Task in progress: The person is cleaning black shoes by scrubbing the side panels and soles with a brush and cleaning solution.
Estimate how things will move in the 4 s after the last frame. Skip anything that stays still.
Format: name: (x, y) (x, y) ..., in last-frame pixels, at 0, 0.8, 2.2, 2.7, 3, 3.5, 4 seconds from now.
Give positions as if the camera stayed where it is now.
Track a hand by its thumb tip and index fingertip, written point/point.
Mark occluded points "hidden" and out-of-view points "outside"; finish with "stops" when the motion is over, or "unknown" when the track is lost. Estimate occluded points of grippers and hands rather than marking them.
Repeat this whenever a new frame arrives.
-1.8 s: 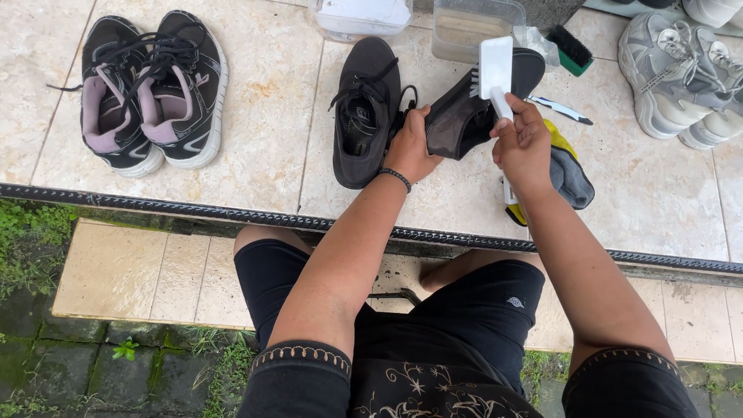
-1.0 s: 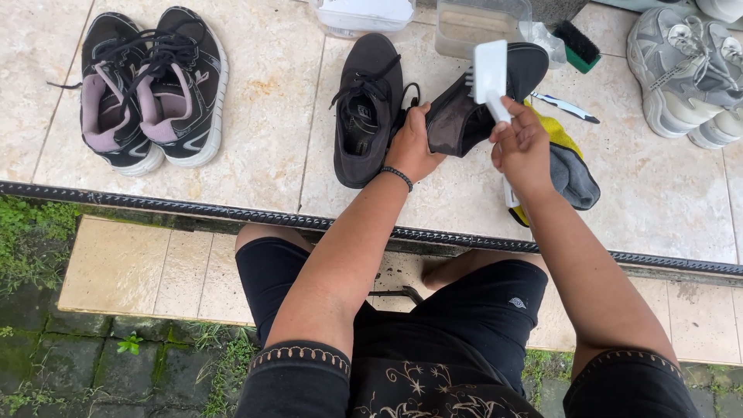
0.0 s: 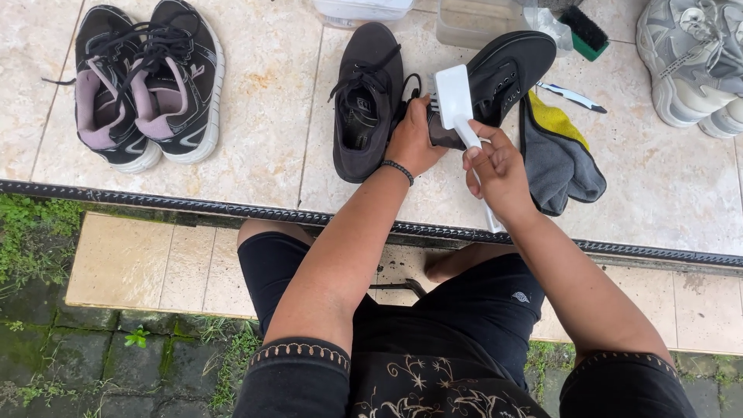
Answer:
black canvas shoe without laces: (492, 86) (492, 86) (479, 90) (477, 89) (481, 90) (483, 90) (489, 85)
white long-handled scrub brush: (469, 135) (487, 126) (475, 21) (473, 21) (479, 28) (484, 29) (526, 51)
right hand: (474, 146)/(468, 126) (494, 134)/(485, 113) (478, 11)/(472, 7) (478, 14)/(470, 10) (487, 5)/outside (488, 18)/(478, 9) (535, 35)/(533, 39)

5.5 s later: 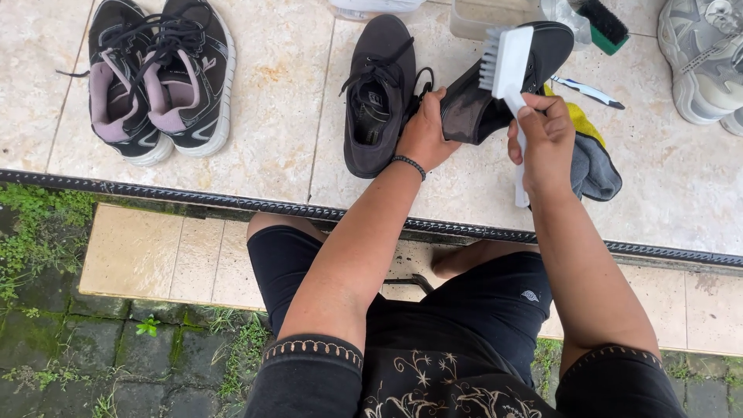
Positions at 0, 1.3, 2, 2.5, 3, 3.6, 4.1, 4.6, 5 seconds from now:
white long-handled scrub brush: (518, 109) (511, 151) (519, 188) (487, 139) (483, 136) (482, 141) (498, 118) (487, 127) (499, 123)
right hand: (527, 110)/(523, 99) (522, 146)/(515, 136) (516, 185)/(510, 174) (495, 144)/(487, 135) (489, 140)/(484, 130) (489, 141)/(483, 132) (500, 125)/(501, 112) (489, 135)/(489, 122) (503, 129)/(502, 119)

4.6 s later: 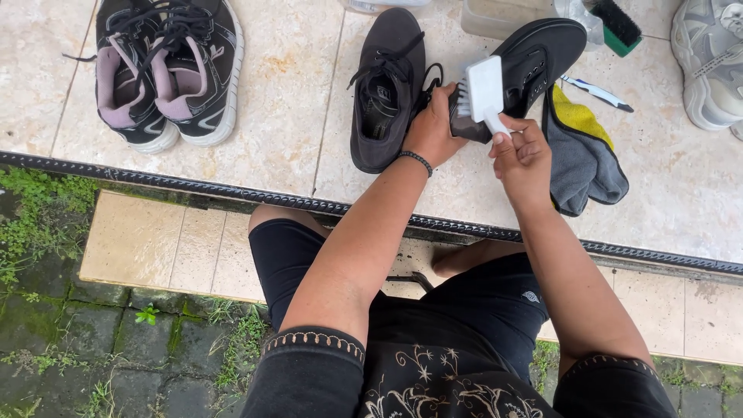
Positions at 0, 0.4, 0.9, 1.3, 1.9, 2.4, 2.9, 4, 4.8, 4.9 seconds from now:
white long-handled scrub brush: (497, 125) (509, 121) (520, 114) (524, 112) (528, 111) (536, 110) (540, 114) (520, 137) (539, 115) (518, 116)
right hand: (499, 133)/(499, 120) (513, 127)/(513, 117) (526, 121)/(525, 109) (533, 118)/(532, 107) (542, 113)/(535, 101) (551, 114)/(543, 104) (558, 118)/(548, 107) (534, 138)/(528, 129) (550, 121)/(545, 109) (530, 119)/(527, 107)

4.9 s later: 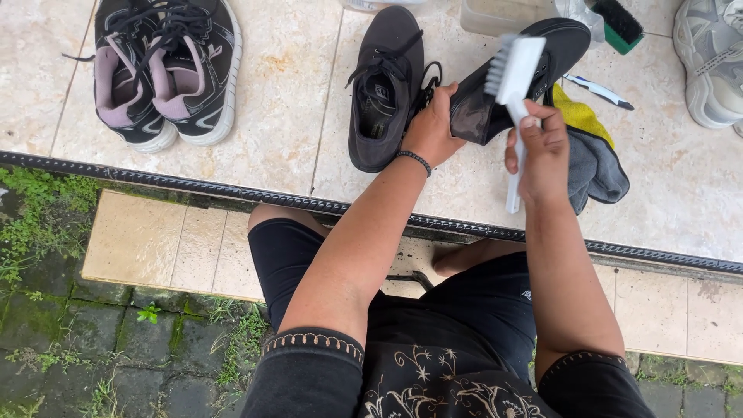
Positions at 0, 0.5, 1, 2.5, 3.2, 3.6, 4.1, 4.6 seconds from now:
black canvas shoe without laces: (519, 78) (518, 77) (518, 75) (513, 79) (517, 77) (521, 74) (540, 81) (530, 84)
white long-handled scrub brush: (518, 114) (527, 110) (519, 122) (513, 118) (506, 122) (540, 148) stops
left hand: (468, 130)/(455, 87) (469, 128)/(457, 87) (468, 135)/(454, 87) (467, 136)/(454, 86) (475, 133)/(451, 82) (484, 128)/(459, 91) (500, 131)/(496, 89) (478, 109)/(484, 79)
right hand: (530, 117)/(526, 105) (538, 116)/(537, 102) (526, 128)/(525, 123) (521, 123)/(520, 116) (508, 127)/(512, 119) (555, 154)/(533, 149) (543, 156)/(533, 154) (542, 156)/(533, 154)

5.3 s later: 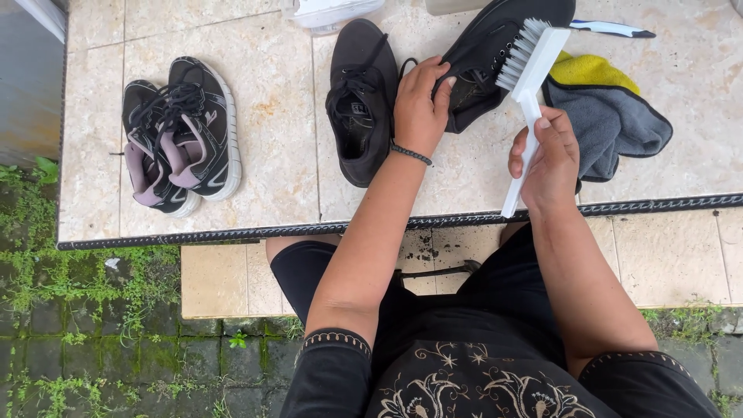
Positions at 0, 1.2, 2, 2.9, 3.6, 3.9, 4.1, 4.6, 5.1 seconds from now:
black canvas shoe without laces: (502, 56) (495, 56) (493, 57) (490, 54) stops
white long-handled scrub brush: (532, 111) (492, 103) (487, 106) (480, 105) (506, 102) (497, 94) (483, 103) (480, 104) (510, 98)
left hand: (449, 80)/(449, 69) (445, 85)/(443, 84) (439, 85)/(443, 87) (432, 84)/(439, 85) (431, 85)/(439, 85) (432, 84)/(438, 85) (432, 84)/(440, 87) (432, 85)/(438, 88) (448, 100)/(439, 78)
right hand: (541, 122)/(533, 115) (491, 116)/(498, 106) (486, 121)/(496, 111) (477, 113)/(485, 102) (508, 110)/(512, 99) (494, 102)/(505, 93) (482, 117)/(491, 107) (478, 113)/(486, 102) (510, 106)/(516, 97)

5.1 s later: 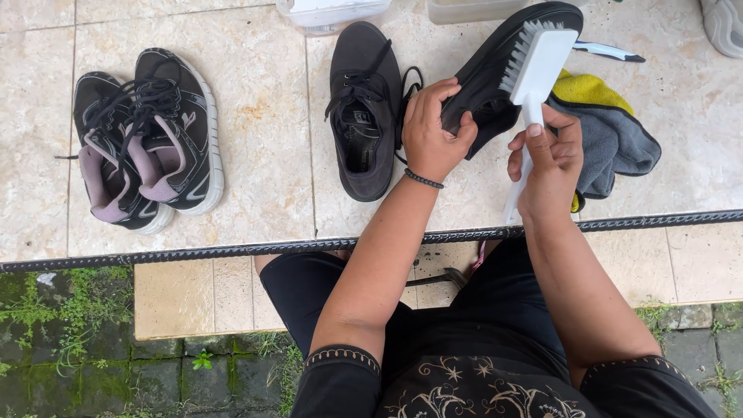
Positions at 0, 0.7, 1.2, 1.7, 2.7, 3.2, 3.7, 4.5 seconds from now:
black canvas shoe without laces: (509, 72) (506, 73) (504, 76) (506, 78) (500, 74) (496, 84) (507, 93) (501, 88)
white long-handled scrub brush: (533, 115) (506, 112) (511, 127) (517, 124) (498, 145) (533, 22) outside outside
left hand: (464, 113)/(458, 91) (465, 114)/(450, 89) (433, 105)/(442, 86) (431, 108)/(442, 88) (421, 111)/(427, 85) (439, 104)/(446, 94) (504, 168)/(481, 103) (500, 161)/(475, 97)
right hand: (534, 124)/(538, 114) (508, 122)/(513, 109) (523, 128)/(515, 116) (527, 128)/(520, 113) (504, 147)/(495, 134) (522, 8)/outside outside outside

